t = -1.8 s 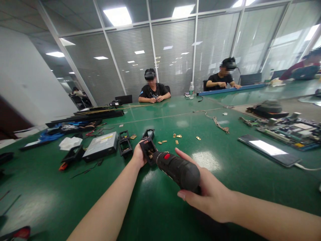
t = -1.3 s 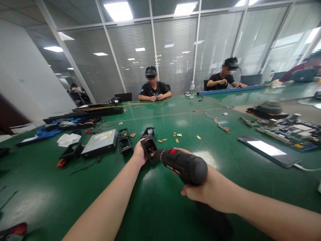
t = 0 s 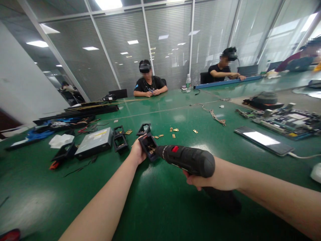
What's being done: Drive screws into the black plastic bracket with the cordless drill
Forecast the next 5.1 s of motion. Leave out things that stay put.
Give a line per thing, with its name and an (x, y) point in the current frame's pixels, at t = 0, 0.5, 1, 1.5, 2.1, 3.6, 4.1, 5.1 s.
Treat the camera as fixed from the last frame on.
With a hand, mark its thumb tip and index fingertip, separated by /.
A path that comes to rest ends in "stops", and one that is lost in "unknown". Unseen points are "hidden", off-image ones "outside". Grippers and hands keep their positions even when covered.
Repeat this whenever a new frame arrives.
right hand: (188, 185)/(186, 177) (189, 183)/(187, 175) (187, 182)/(186, 177) (187, 183)/(186, 177) (186, 183)/(186, 178) (184, 186)/(175, 145) (183, 183)/(172, 149) (184, 182)/(173, 147)

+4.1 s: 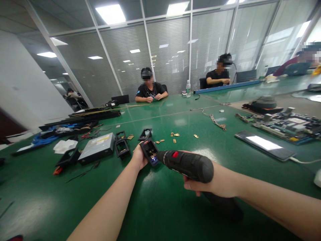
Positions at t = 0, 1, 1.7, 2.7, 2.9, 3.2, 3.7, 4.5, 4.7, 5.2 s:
right hand: (184, 189)/(173, 154) (185, 188)/(174, 152) (185, 186)/(175, 157) (188, 187)/(188, 180) (186, 187)/(179, 174) (185, 192)/(184, 183) (184, 194)/(185, 183) (184, 192)/(181, 181) (184, 190)/(180, 179) (185, 189)/(182, 181)

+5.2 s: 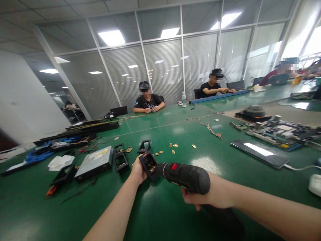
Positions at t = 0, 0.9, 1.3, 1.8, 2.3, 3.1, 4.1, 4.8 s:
black cordless drill with red switch: (192, 178) (191, 185) (191, 186) (190, 188) (191, 184) (190, 186) (192, 182) (193, 176)
right hand: (186, 204)/(183, 196) (186, 214)/(180, 193) (189, 213)/(178, 191) (188, 213)/(181, 194) (185, 210)/(185, 195) (186, 216)/(183, 196) (185, 212)/(184, 197) (186, 205)/(173, 187)

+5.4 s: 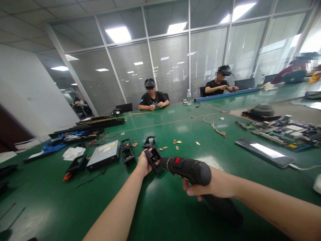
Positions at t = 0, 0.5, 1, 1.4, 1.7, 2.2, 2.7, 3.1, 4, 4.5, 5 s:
black cordless drill with red switch: (195, 171) (196, 168) (195, 172) (194, 177) (194, 176) (195, 175) (195, 174) (196, 171) (190, 178) (191, 178) (193, 180)
right hand: (188, 198)/(184, 186) (192, 197)/(185, 183) (190, 200)/(186, 186) (189, 205)/(191, 194) (188, 204)/(190, 193) (189, 201)/(189, 190) (188, 202)/(180, 182) (185, 195)/(174, 163) (186, 205)/(175, 168) (186, 206)/(177, 180) (186, 207)/(177, 180)

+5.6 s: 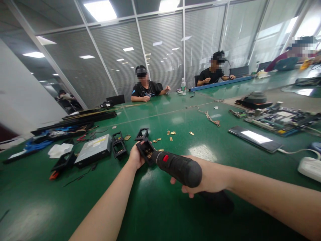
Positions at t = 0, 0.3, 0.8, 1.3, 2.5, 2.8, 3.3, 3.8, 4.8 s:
black cordless drill with red switch: (185, 170) (185, 169) (185, 167) (185, 169) (186, 166) (187, 162) (191, 154) (188, 160) (184, 169)
right hand: (184, 200)/(168, 171) (181, 203)/(177, 182) (180, 200)/(173, 177) (180, 202)/(175, 180) (182, 200)/(172, 178) (183, 193)/(165, 166) (184, 180)/(174, 168) (181, 189)/(165, 163) (180, 199)/(165, 155)

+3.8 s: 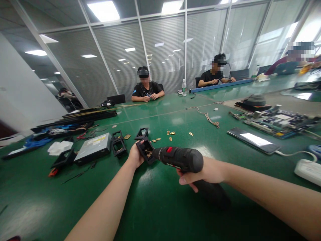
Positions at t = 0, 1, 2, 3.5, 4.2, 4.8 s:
black cordless drill with red switch: (187, 159) (183, 169) (183, 169) (186, 163) stops
right hand: (179, 187)/(164, 162) (178, 198)/(164, 154) (178, 199)/(163, 158) (179, 193)/(169, 175) (179, 191)/(172, 176) (179, 192)/(178, 180)

